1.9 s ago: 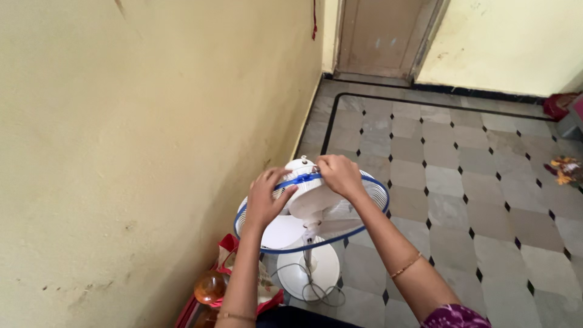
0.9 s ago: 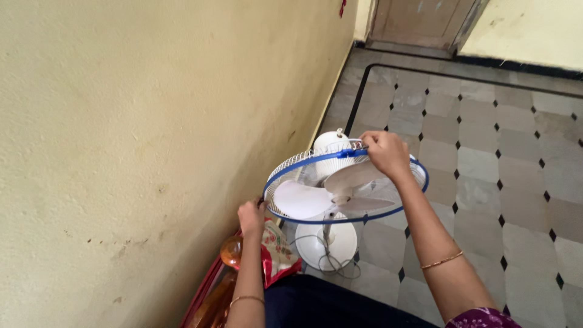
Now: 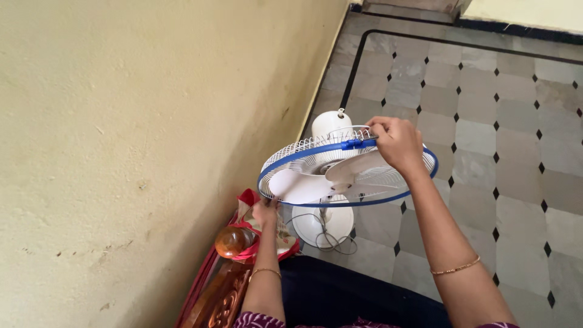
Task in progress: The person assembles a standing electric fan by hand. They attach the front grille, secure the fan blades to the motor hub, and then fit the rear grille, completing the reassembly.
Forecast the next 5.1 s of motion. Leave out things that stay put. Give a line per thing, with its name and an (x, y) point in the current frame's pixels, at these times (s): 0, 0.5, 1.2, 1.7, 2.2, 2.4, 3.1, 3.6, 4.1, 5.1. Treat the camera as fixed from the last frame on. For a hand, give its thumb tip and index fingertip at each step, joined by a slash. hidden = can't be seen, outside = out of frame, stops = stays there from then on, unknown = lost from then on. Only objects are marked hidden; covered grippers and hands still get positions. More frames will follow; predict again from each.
white standing fan with wire grille: (339, 170) (339, 170) (340, 172) (348, 158) (349, 170) (351, 174) (355, 178) (349, 175) (346, 178) (338, 171)
blue plastic rim ring: (348, 173) (343, 174) (340, 178) (349, 165) (352, 174) (355, 179) (354, 183) (349, 183) (348, 185) (338, 174)
left hand: (275, 198)/(274, 197) (294, 202)/(290, 198) (321, 199)/(322, 201) (296, 205)/(315, 200) (255, 195)/(268, 186) (255, 171)/(257, 162) (377, 150)/(348, 135) (374, 149)/(348, 136) (371, 149)/(344, 137) (366, 143)/(340, 134)
right hand: (375, 126)/(366, 127) (375, 126)/(367, 127) (377, 127)/(369, 129) (379, 127)/(369, 128) (382, 131)/(373, 133) (383, 133)/(374, 135) (377, 132)/(370, 136) (402, 144)/(398, 136) (425, 157)/(421, 147) (403, 188)/(406, 180)

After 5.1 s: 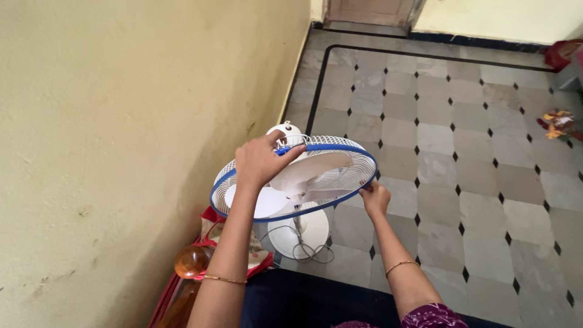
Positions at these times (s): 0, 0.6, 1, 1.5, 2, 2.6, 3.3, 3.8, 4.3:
white standing fan with wire grille: (293, 179) (297, 179) (293, 178) (298, 175) (302, 174) (305, 172) (283, 172) (277, 184) (277, 189)
blue plastic rim ring: (293, 182) (297, 183) (296, 183) (301, 181) (308, 178) (312, 180) (289, 178) (282, 189) (281, 192)
left hand: (304, 149)/(284, 143) (306, 149)/(284, 142) (299, 147)/(279, 141) (303, 149)/(282, 143) (305, 148)/(283, 141) (310, 148)/(288, 141) (295, 152)/(275, 142) (295, 153)/(275, 143) (255, 133)/(261, 136)
right hand: (361, 191)/(364, 183) (346, 197)/(350, 194) (326, 205)/(332, 203) (315, 206)/(317, 204) (283, 215)/(286, 214) (268, 217)/(272, 219) (240, 244)/(243, 244) (318, 187)/(314, 185) (257, 167)/(258, 143)

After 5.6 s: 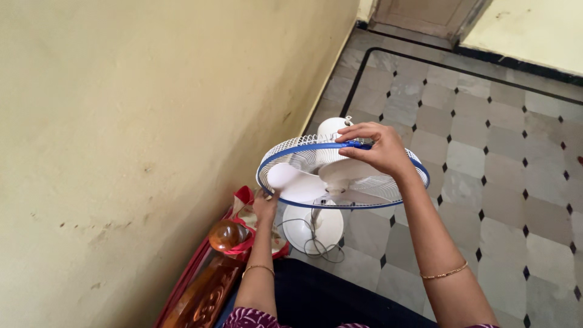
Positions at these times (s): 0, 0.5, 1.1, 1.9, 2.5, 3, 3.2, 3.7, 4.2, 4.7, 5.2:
left hand: (277, 191)/(266, 186) (272, 191)/(271, 186) (257, 175)/(256, 167) (260, 160)/(262, 147) (265, 156)/(267, 140) (270, 148)/(275, 137) (268, 158)/(269, 146) (265, 169)/(266, 156) (342, 152)/(343, 129) (340, 149)/(337, 131) (337, 148)/(334, 132)
right hand: (342, 154)/(341, 141) (345, 153)/(343, 140) (348, 153)/(347, 139) (346, 150)/(346, 136) (340, 146)/(345, 133) (339, 145)/(347, 135) (338, 146)/(345, 137) (335, 151)/(341, 140) (337, 153)/(340, 135) (399, 149)/(390, 141) (425, 182)/(409, 175)

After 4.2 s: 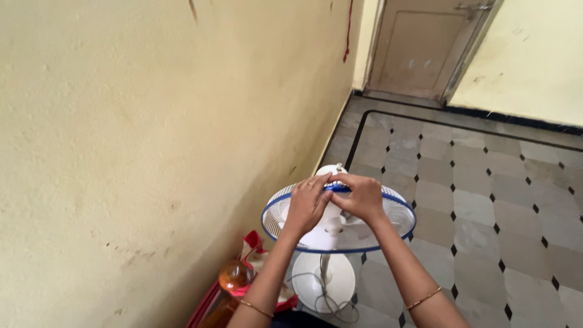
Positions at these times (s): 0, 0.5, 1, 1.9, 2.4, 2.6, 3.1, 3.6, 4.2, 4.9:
left hand: (332, 192)/(331, 173) (331, 189)/(328, 176) (328, 188)/(325, 176) (331, 195)/(325, 174) (309, 243)/(296, 233) (322, 237)/(314, 227) (324, 225)/(321, 225) (327, 224)/(317, 222) (326, 225)/(317, 224) (315, 218)/(303, 207)
right hand: (328, 193)/(330, 178) (381, 187)/(374, 182) (418, 221)/(404, 217) (344, 248)/(343, 239) (339, 226)/(332, 238) (336, 227)/(331, 237) (339, 226)/(331, 239) (339, 225)/(334, 239) (343, 227)/(333, 240) (333, 235)/(349, 212)

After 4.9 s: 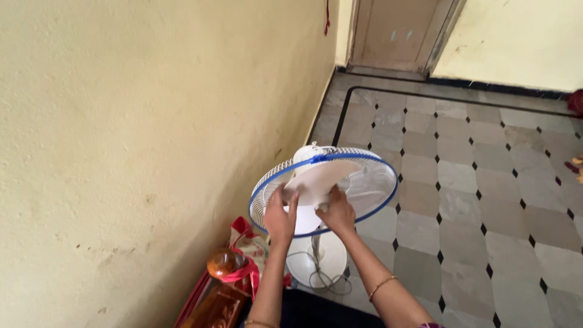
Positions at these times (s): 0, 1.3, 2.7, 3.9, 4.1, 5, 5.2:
left hand: (297, 195)/(284, 186) (326, 183)/(317, 180) (301, 198)/(297, 190) (286, 221)/(281, 224) (312, 226)/(304, 234) (313, 177)/(310, 168) (314, 181)/(319, 168)
right hand: (317, 211)/(332, 187) (323, 215)/(325, 188) (323, 209)/(322, 182) (325, 209)/(329, 187) (324, 215)/(323, 194) (325, 208)/(332, 191) (322, 202)/(333, 190)

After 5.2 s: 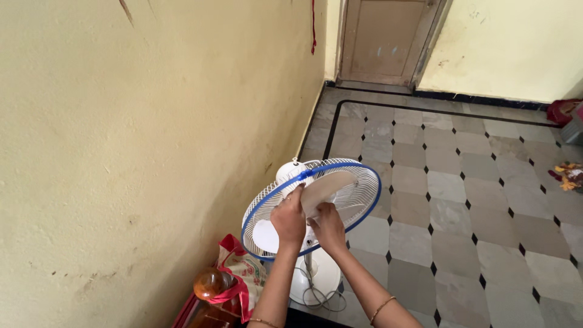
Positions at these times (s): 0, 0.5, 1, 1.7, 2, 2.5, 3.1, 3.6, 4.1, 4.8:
left hand: (298, 198)/(303, 185) (288, 201)/(293, 190) (271, 233)/(268, 217) (319, 226)/(323, 235) (319, 219)/(322, 224) (318, 219)/(323, 227) (307, 230)/(314, 231) (312, 214)/(317, 225) (306, 215)/(315, 221) (303, 212)/(315, 221)
right hand: (308, 219)/(319, 206) (313, 215)/(317, 226) (314, 221)/(325, 222) (321, 229)/(329, 225) (323, 230)/(329, 224) (322, 232)/(328, 226) (314, 224)/(322, 230) (313, 223)/(321, 224) (312, 220)/(319, 223) (309, 220)/(313, 232)

